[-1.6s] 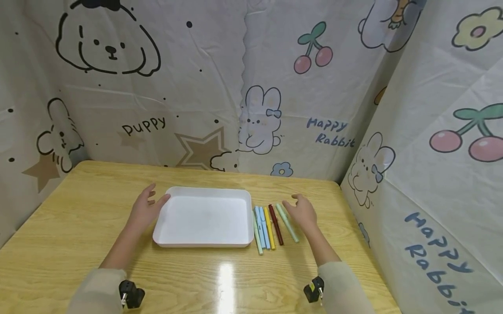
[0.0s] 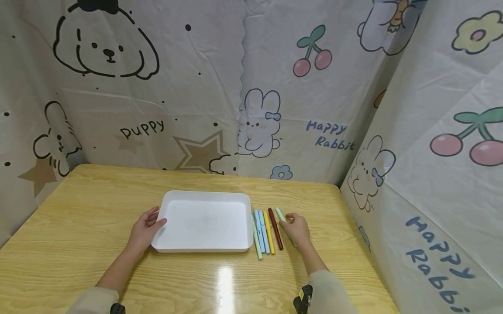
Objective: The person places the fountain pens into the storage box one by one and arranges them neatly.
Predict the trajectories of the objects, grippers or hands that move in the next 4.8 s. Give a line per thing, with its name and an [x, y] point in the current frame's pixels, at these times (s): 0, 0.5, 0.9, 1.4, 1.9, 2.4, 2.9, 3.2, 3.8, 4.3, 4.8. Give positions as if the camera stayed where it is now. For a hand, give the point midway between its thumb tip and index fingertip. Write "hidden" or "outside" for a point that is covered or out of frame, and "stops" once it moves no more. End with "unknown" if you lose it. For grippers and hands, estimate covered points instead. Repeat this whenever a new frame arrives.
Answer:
light green fountain pen: [286, 226] [286, 225] [289, 222] [289, 218] [286, 217] [282, 214] [277, 213] [275, 213] [266, 212] [262, 213] [256, 214]
right hand: [281, 217] [282, 218] [283, 216] [281, 212] [278, 210] [274, 209] [268, 208] [266, 208] [258, 208] [255, 210] [248, 210]

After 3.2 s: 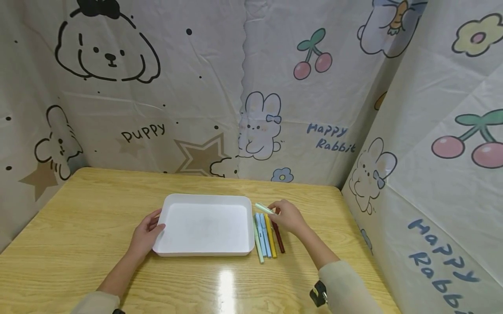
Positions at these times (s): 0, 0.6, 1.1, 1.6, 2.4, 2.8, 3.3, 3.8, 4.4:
light green fountain pen: [276, 215] [268, 215] [264, 216] [258, 217] [241, 221] [233, 225] [222, 229] [215, 235] [210, 242]
right hand: [267, 211] [259, 211] [256, 213] [249, 213] [234, 218] [225, 222] [216, 226] [208, 232] [205, 238]

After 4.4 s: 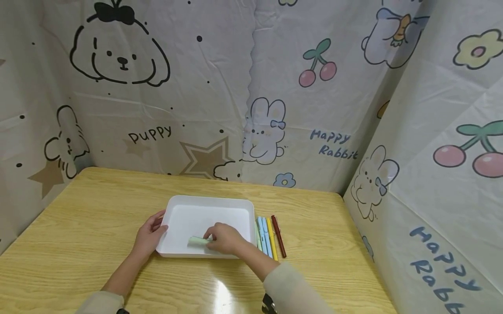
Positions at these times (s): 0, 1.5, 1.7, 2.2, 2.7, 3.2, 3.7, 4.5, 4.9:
right hand: [208, 240] [204, 246] [205, 245] [211, 239] [218, 232] [227, 225] [239, 217] [263, 214] [271, 216]

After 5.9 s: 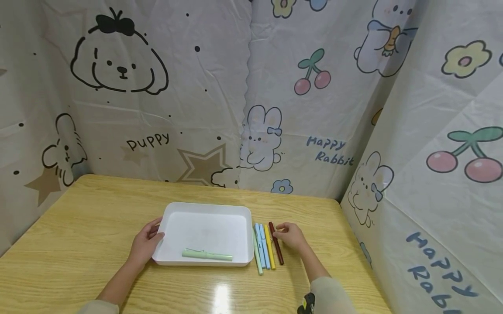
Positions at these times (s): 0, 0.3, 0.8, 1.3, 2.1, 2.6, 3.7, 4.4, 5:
dark red fountain pen: [276, 243] [276, 243] [275, 243] [276, 243] [281, 242] [282, 239] [281, 235] [277, 233] [274, 233]

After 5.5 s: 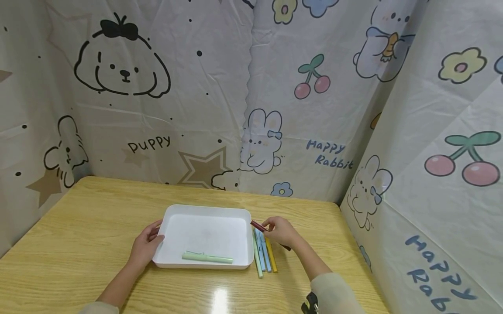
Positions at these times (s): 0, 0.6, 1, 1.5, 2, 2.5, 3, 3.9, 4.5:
dark red fountain pen: [270, 235] [265, 235] [262, 236] [257, 237] [250, 236] [244, 236] [239, 235] [225, 241] [218, 243]
right hand: [262, 228] [257, 229] [254, 229] [249, 229] [241, 230] [235, 231] [230, 231] [217, 236] [212, 240]

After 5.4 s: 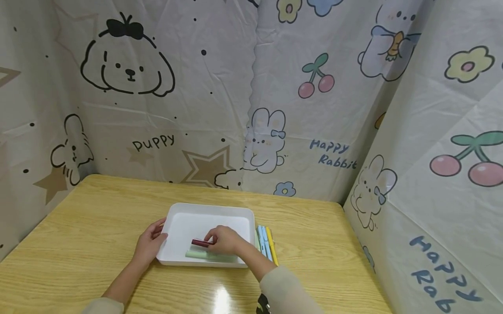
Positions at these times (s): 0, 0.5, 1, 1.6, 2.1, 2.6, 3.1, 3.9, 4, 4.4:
right hand: [209, 242] [207, 244] [206, 245] [206, 246] [207, 243] [216, 236] [229, 228] [247, 224] [249, 225] [256, 225]

